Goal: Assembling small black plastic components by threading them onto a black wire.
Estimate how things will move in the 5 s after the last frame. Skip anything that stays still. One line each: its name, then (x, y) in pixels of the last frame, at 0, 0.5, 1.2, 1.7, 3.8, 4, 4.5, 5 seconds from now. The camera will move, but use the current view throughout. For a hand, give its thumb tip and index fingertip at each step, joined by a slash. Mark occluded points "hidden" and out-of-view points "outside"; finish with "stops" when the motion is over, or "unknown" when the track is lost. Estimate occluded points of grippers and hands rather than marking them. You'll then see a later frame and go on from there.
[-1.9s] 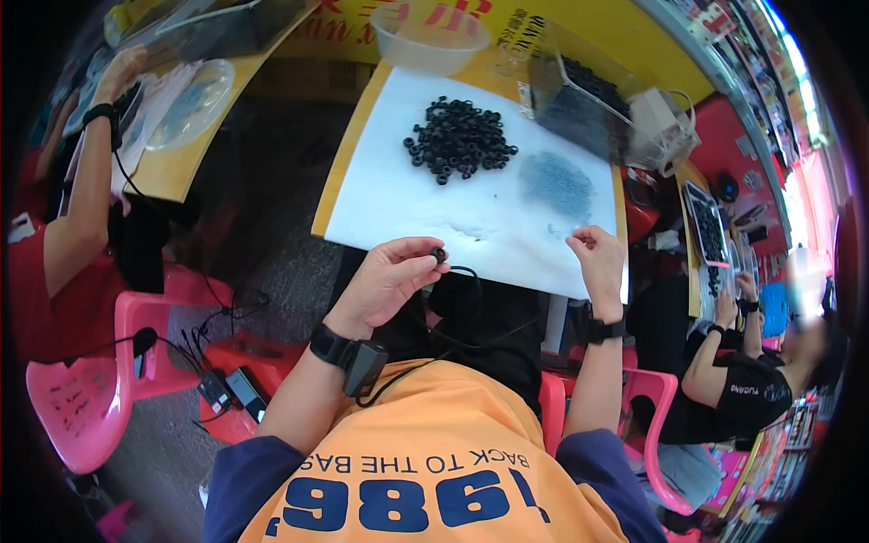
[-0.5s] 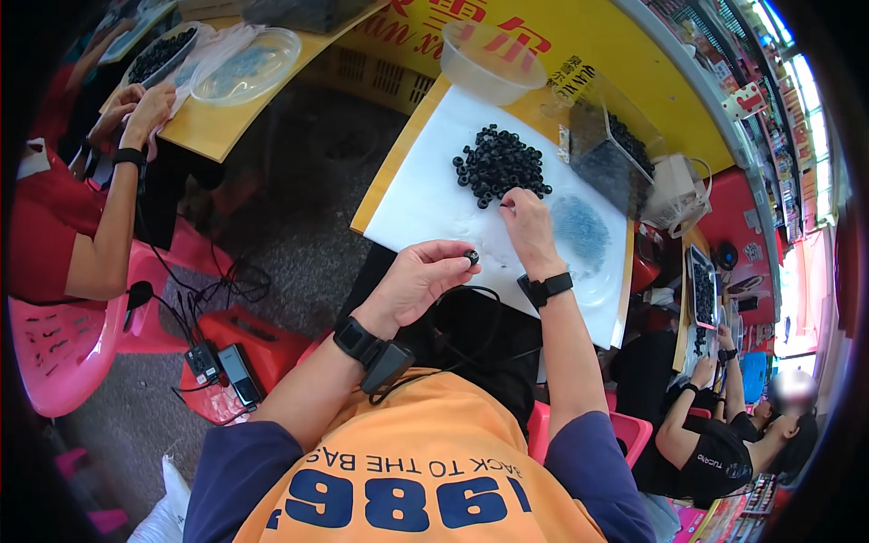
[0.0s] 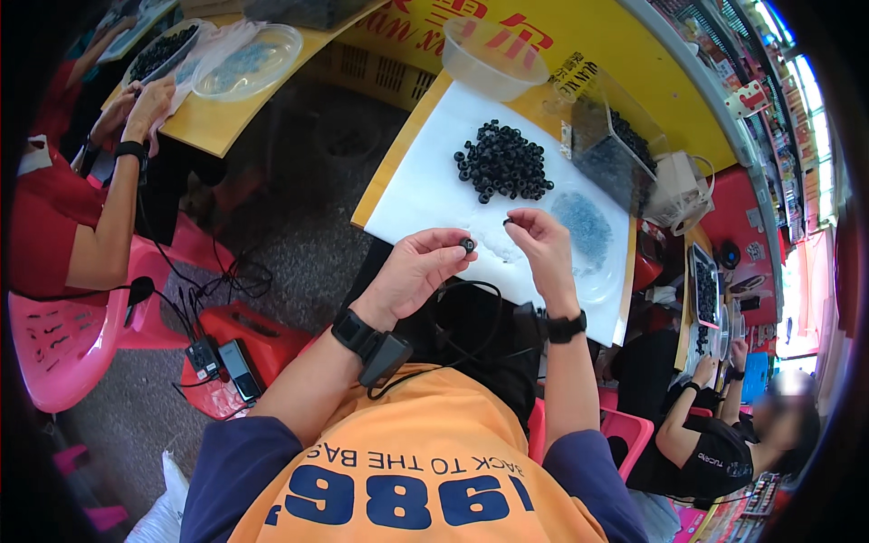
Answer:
black plastic ring: (468, 244) (476, 257) (479, 263) (478, 285) (575, 207) hidden hidden hidden
small black plastic insert: (508, 221) (500, 261) (485, 269) hidden hidden hidden hidden hidden
left hand: (456, 249)/(465, 234) (463, 256)/(473, 246) (468, 260)/(479, 251) (472, 278)/(481, 275) (453, 250)/(489, 236) (442, 231)/(492, 245) (435, 226)/(480, 249) (448, 235)/(465, 241)
right hand: (510, 227)/(509, 215) (505, 270)/(503, 254) (487, 276)/(493, 266) (477, 305)/(474, 272) (567, 221)/(564, 197) (651, 144)/(657, 144) (523, 200)/(527, 190) (522, 217)/(525, 209)

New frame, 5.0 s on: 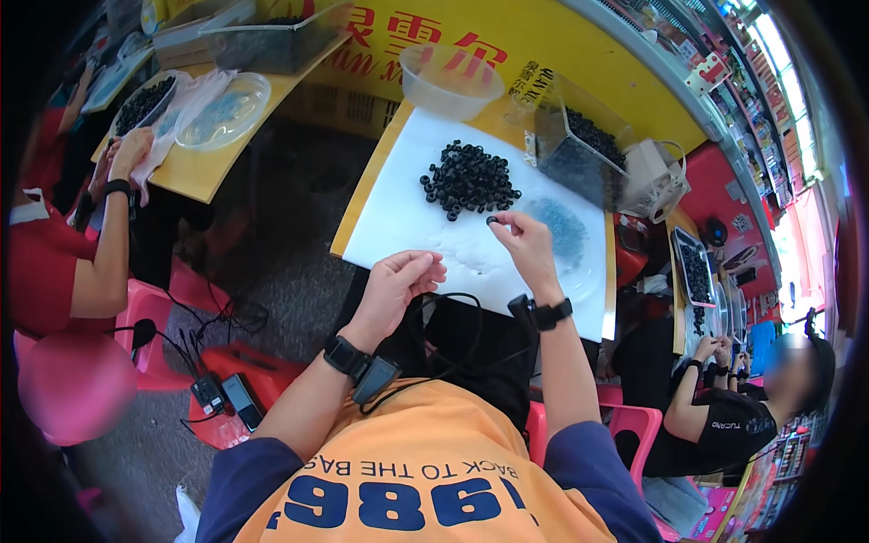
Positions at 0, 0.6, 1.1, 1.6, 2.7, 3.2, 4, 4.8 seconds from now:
black plastic ring: (492, 220) (450, 283) (444, 283) (435, 274) (464, 290) (461, 283) (453, 275) (451, 276)
small black plastic insert: hidden hidden hidden hidden hidden hidden (482, 207) (479, 276)
left hand: (422, 255)/(438, 259) (441, 279)/(447, 268) (438, 287)/(443, 274) (428, 277)/(431, 266) (452, 292)/(465, 278) (449, 285)/(458, 272) (443, 279)/(452, 265) (440, 275)/(448, 266)
right hand: (493, 230)/(497, 222) (454, 291)/(455, 273) (569, 271)/(569, 265) (567, 273)/(566, 267) (479, 293)/(476, 283) (479, 291)/(481, 268) (484, 213)/(486, 206) (485, 281)/(478, 269)

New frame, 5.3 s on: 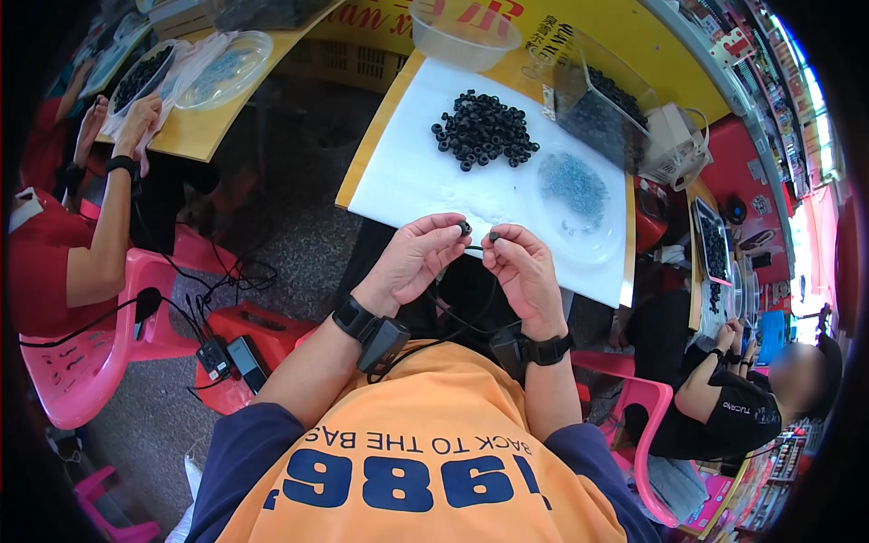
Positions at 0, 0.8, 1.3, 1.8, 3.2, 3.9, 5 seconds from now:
black plastic ring: (464, 228) (467, 231) (469, 235) (474, 238) (479, 213) (493, 205) (493, 199)
left hand: (452, 228)/(461, 218) (453, 230)/(462, 221) (458, 234)/(466, 224) (462, 237)/(471, 226) (469, 208)/(479, 215) (491, 214)/(489, 204) (480, 224)/(487, 217)
right hand: (502, 241)/(490, 224) (493, 238)/(491, 224) (485, 246)/(486, 236) (478, 251)/(481, 240) (478, 226)/(481, 199) (495, 167)/(493, 155) (485, 168)/(462, 172)

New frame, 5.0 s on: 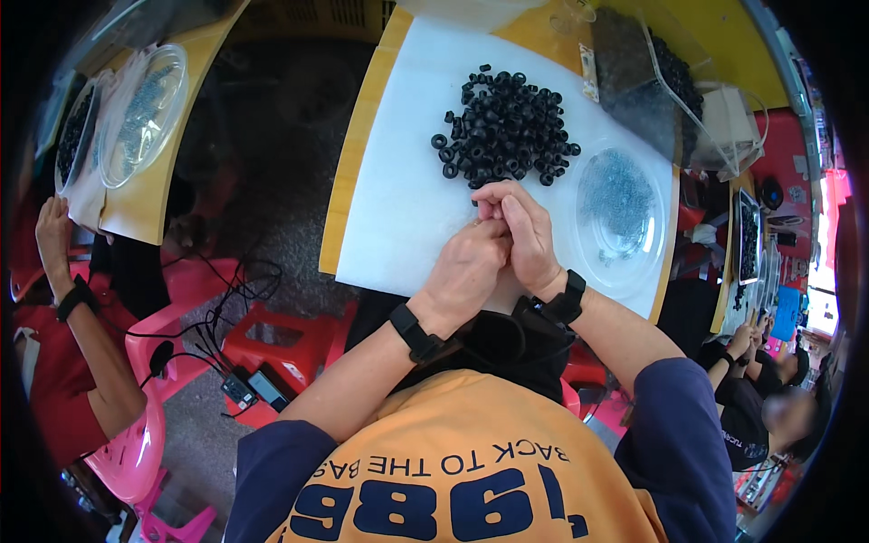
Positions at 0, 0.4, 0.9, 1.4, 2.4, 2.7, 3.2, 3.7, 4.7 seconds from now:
black plastic ring: (519, 229) (520, 230) (582, 335) (715, 192) hidden hidden hidden hidden hidden
black plastic ring: hidden hidden hidden hidden (488, 253) (470, 332) (439, 310) (442, 303) (450, 308)
left hand: (501, 254)/(510, 245) (520, 241)/(518, 228) (476, 282)/(489, 273) (449, 299)/(455, 304) (435, 304)/(446, 295) (460, 341)/(469, 321) (434, 319)/(439, 299) (431, 307)/(443, 286) (439, 309)/(451, 293)
right hand: (510, 197)/(478, 197) (550, 226)/(542, 201) (568, 348)/(566, 315) (727, 209)/(707, 180) (495, 265)/(485, 243) (486, 346)/(477, 332) (592, 269)/(589, 259) (604, 252)/(607, 241) (620, 262)/(627, 259)

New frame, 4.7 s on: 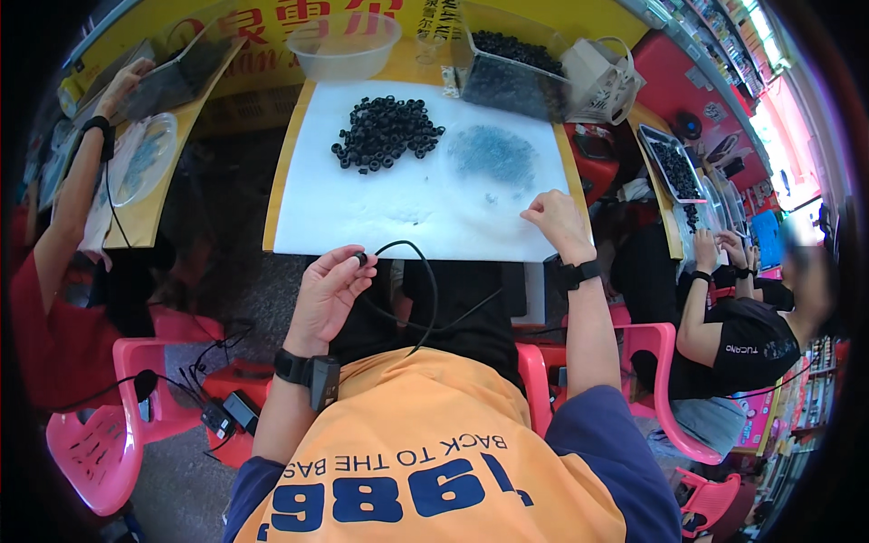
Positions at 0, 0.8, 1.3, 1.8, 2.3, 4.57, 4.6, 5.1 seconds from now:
black plastic ring: (360, 258) (410, 209) (418, 200) (382, 203) (353, 210) (402, 226) (401, 224) (398, 217)
left hand: (350, 258)/(359, 246) (399, 214)/(407, 198) (409, 207)/(415, 193) (375, 209)/(377, 190) (344, 221)/(343, 205) (396, 220)/(404, 216) (395, 218)/(404, 215) (382, 206)/(394, 211)
right hand: (528, 214)/(536, 212) (488, 187)/(491, 180) (432, 195)/(433, 182) (403, 170)/(396, 161) (369, 185)/(368, 178) (403, 239)/(399, 206) (402, 237)/(397, 204) (397, 234)/(394, 205)

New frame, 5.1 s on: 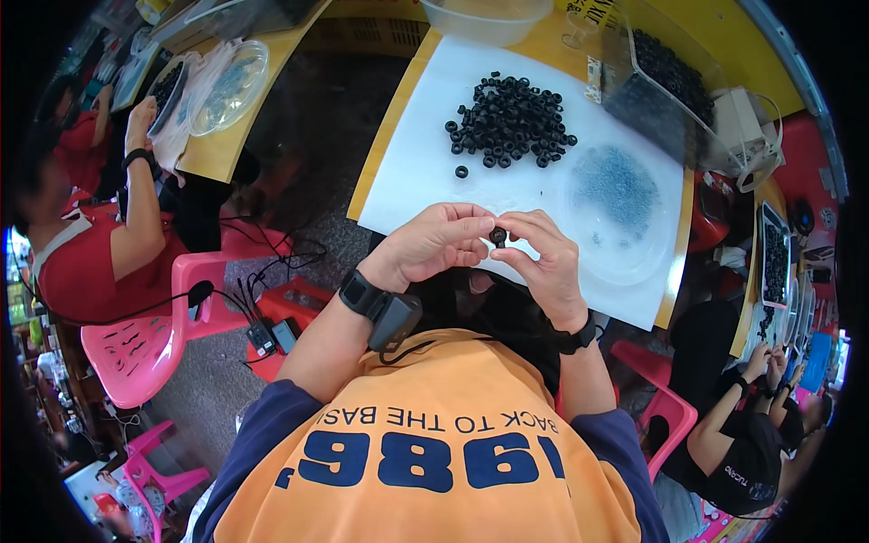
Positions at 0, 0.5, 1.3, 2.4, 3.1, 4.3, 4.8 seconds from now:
black plastic ring: (498, 236) (500, 245) (486, 234) hidden (504, 219) hidden (516, 231)
left hand: (485, 220)/(496, 224) (495, 234)/(499, 244) (478, 232)/(486, 237) (502, 226)/(499, 218) (500, 229)/(504, 159) (497, 229)/(502, 175) (506, 227)/(512, 225)
right hand: (491, 255)/(498, 224) (492, 261)/(495, 231) (485, 248)/(483, 220) (509, 221)/(513, 218) (519, 158)/(516, 148) (505, 159)/(489, 137) (511, 245)/(514, 221)

